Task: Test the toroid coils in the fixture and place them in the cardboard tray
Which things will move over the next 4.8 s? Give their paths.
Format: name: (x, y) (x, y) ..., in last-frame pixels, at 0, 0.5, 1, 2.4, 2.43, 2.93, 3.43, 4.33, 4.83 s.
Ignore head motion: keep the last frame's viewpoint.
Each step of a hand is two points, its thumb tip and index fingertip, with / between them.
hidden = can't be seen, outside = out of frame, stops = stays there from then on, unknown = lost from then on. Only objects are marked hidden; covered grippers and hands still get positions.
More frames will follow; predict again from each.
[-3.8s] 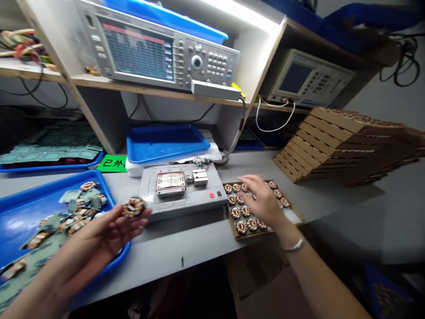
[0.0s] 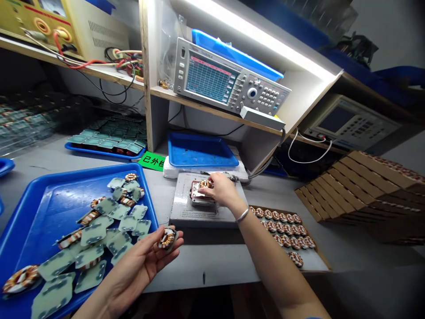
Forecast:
copper-wound toroid coil: (205, 185) (207, 186) (208, 188) (306, 259) stops
copper-wound toroid coil: (168, 238) (171, 242) (181, 248) (203, 244) (200, 237) (204, 190) (218, 190) (314, 256) (315, 259)
left hand: (169, 231)/(175, 229) (177, 234)/(178, 232) (185, 247)/(188, 241) (201, 244)/(204, 234) (196, 242)/(200, 232) (182, 237)/(187, 235) (190, 247)/(195, 245) (212, 246)/(218, 249) (109, 248)/(108, 235)
right hand: (199, 189)/(207, 181) (206, 189)/(201, 183) (212, 191)/(208, 184) (207, 249)/(203, 234) (206, 240)/(202, 229) (203, 192)/(200, 187) (218, 193)/(215, 182) (322, 266)/(309, 251) (188, 230)/(180, 221)

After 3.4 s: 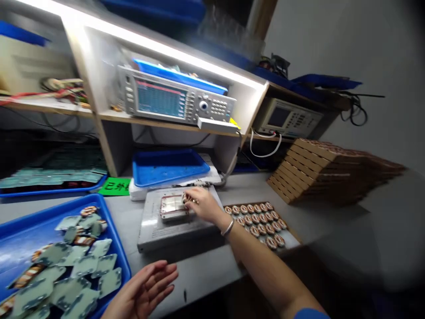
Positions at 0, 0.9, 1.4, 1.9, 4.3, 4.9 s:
copper-wound toroid coil: (188, 199) (288, 237) stops
copper-wound toroid coil: hidden hidden hidden (86, 257) (296, 232) (293, 234)
left hand: (160, 267)/(167, 263) (184, 258)/(192, 259) (56, 301)/(56, 285) outside (226, 259)/(220, 249) (295, 240)/(295, 239)
right hand: (188, 202)/(183, 193) (294, 244)/(283, 233) (155, 249)/(146, 243) (74, 275)/(77, 266) (300, 238)/(291, 230) (297, 238)/(290, 231)

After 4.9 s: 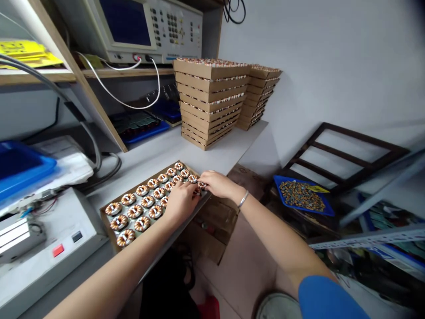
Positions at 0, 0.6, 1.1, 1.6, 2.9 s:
left hand: (197, 195)/(199, 192) (167, 230)/(172, 222) (184, 245)/(192, 225) (185, 241)/(189, 223) (180, 216)/(179, 207)
right hand: (204, 188)/(197, 185) (216, 188)/(205, 192) (216, 199)/(205, 198) (208, 203)/(198, 204) (199, 193)/(186, 187)

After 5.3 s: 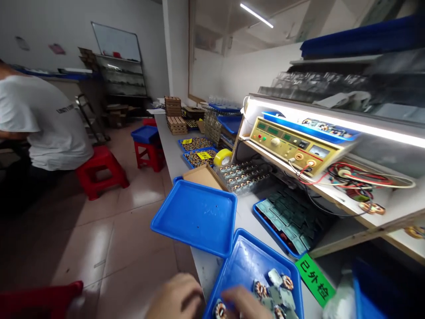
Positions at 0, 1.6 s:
empty blue plastic tray: (196, 217) (178, 200)
empty cardboard tray: (203, 179) (270, 205)
left hand: (190, 284)/(195, 282) (151, 221)/(146, 218)
right hand: (228, 279)/(218, 272) (299, 251)/(304, 253)

